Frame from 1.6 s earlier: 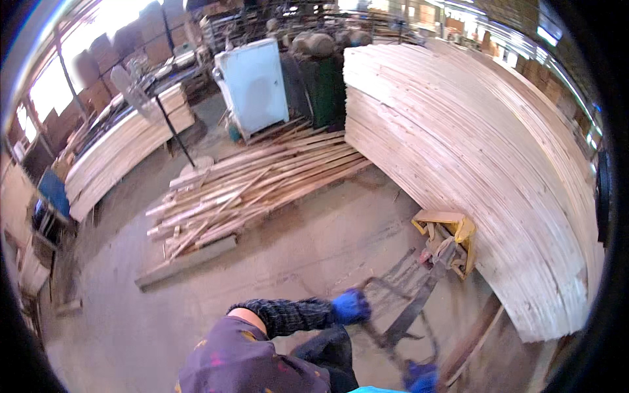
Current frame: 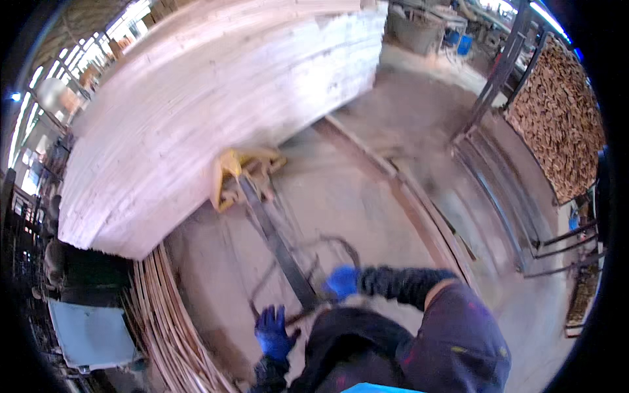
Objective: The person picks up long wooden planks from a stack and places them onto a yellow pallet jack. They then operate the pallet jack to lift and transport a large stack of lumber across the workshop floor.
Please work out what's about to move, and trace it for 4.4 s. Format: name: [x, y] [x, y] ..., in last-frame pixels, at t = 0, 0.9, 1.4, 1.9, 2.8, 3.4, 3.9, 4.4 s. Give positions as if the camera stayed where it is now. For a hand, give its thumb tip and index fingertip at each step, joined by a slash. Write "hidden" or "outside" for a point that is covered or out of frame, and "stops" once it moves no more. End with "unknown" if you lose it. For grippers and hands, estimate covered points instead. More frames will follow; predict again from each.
yellow pallet jack: [248, 189] [231, 198] [231, 197] [225, 213] [233, 222] [238, 208] [243, 205] [238, 199]
left hand: [290, 332]/[278, 317] [301, 331]/[298, 327] [284, 336]/[279, 330] [281, 329]/[279, 317] [286, 319]/[282, 318] [268, 325]/[264, 322] [282, 338]/[275, 335] [289, 343]/[284, 337]
right hand: [334, 295]/[330, 283] [356, 291]/[354, 282] [344, 305]/[341, 296] [346, 295]/[348, 278] [350, 281]/[351, 277] [330, 285]/[325, 271] [327, 299]/[327, 292] [334, 306]/[335, 300]

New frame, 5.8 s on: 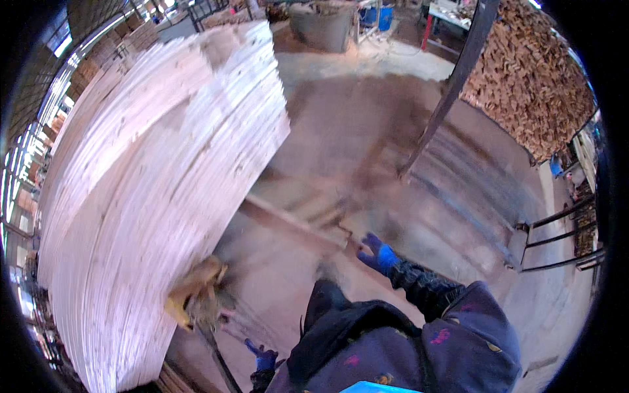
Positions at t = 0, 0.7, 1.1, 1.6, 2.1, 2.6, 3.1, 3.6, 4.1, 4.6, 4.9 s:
blue work glove: hidden hidden hidden hidden [423, 16] [458, 28] [441, 8] [447, 18] [453, 21] [451, 19] [442, 17]
left hand: [270, 342]/[252, 333] [316, 149]/[313, 150] [337, 93]/[334, 95] [399, 34]/[399, 36] [432, 13]/[436, 14] [425, 13]/[427, 16] [444, 7]/[442, 5] outside outside outside/[450, 1] outside
right hand: [360, 255]/[365, 239] [396, 133]/[398, 135] [395, 80]/[399, 84] [439, 80]/[440, 84] [430, 20]/[429, 21] [459, 27]/[462, 29] [437, 4]/[437, 8] [443, 14]/[443, 18] [451, 18]/[450, 21] [448, 17]/[449, 19] [441, 15]/[441, 18]

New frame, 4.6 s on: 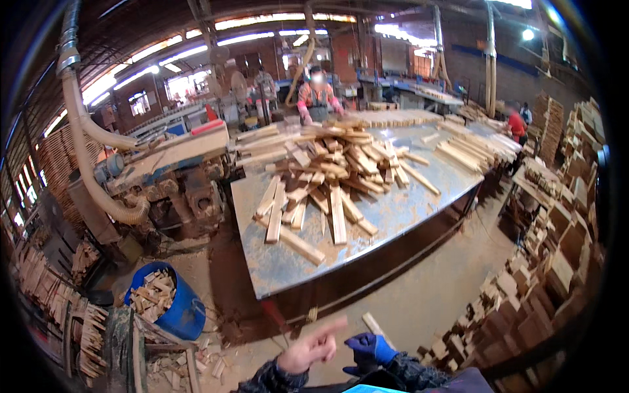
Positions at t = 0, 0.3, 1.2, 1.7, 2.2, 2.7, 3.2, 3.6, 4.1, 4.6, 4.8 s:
blue work glove: [360, 354] [336, 385] outside hidden outside outside outside outside [433, 386] hidden hidden
left hand: [330, 349]/[340, 323] [310, 311]/[296, 242] outside outside [366, 207]/[325, 168] [373, 366]/[387, 343] unknown
right hand: [348, 357]/[349, 345] [328, 376]/[329, 374] unknown

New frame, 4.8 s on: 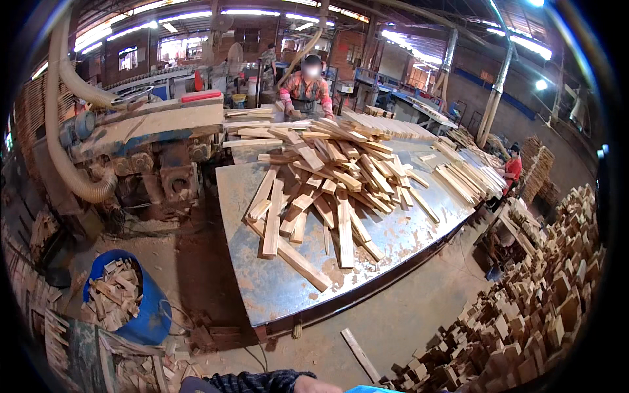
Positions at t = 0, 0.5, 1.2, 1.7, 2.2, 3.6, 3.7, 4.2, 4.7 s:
left hand: outside [357, 346]/[368, 358] outside unknown
right hand: [418, 354]/[415, 353] [421, 361]/[416, 360] outside unknown

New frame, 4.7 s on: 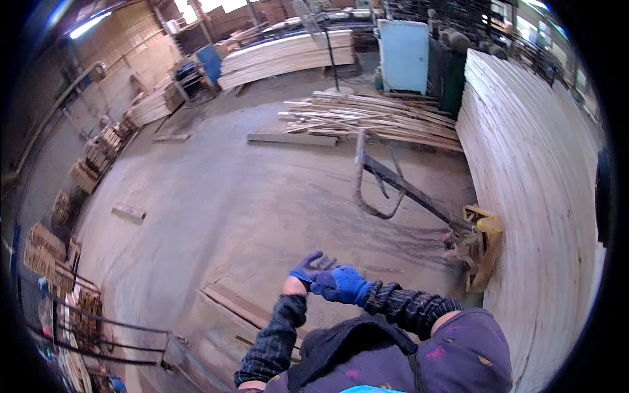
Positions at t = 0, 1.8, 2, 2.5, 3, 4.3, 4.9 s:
yellow pallet jack: [470, 239] [470, 239] [470, 239] [459, 200] [470, 213] stops
blue work glove: [311, 268] [370, 119] hidden hidden hidden hidden hidden
left hand: [324, 264]/[329, 251] [380, 113]/[391, 117] [379, 139]/[401, 134] [371, 165]/[379, 168] [363, 167]/[368, 169] [366, 152]/[370, 154] [364, 158]/[368, 157]
right hand: [322, 287]/[326, 283] [332, 129]/[336, 135] [349, 151]/[358, 148] [365, 207]/[376, 209] [353, 206]/[362, 210] [361, 198]/[366, 204] [353, 203]/[364, 209]

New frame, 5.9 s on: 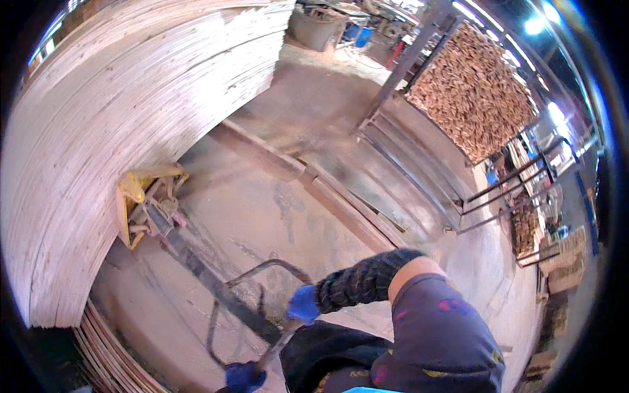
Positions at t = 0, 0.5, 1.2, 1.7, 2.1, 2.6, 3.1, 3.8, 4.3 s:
yellow pallet jack: [157, 216] [158, 211] [165, 212] [159, 214] [146, 215] [146, 220] [144, 227] [143, 229] [133, 237]
left hand: [264, 372]/[256, 369] [283, 361]/[274, 359] [278, 365]/[267, 363] [283, 368]/[274, 366] [259, 379]/[249, 373] [285, 365]/[280, 358] [290, 358]/[285, 353] [289, 361]/[284, 358] [271, 365]/[265, 360]
right hand: [302, 318]/[297, 314] [313, 318]/[309, 315] [314, 313]/[310, 309] [315, 316]/[314, 314] [306, 317]/[301, 305] [317, 317]/[314, 309] [319, 318]/[315, 309] [316, 322]/[316, 313] [304, 314]/[302, 305]

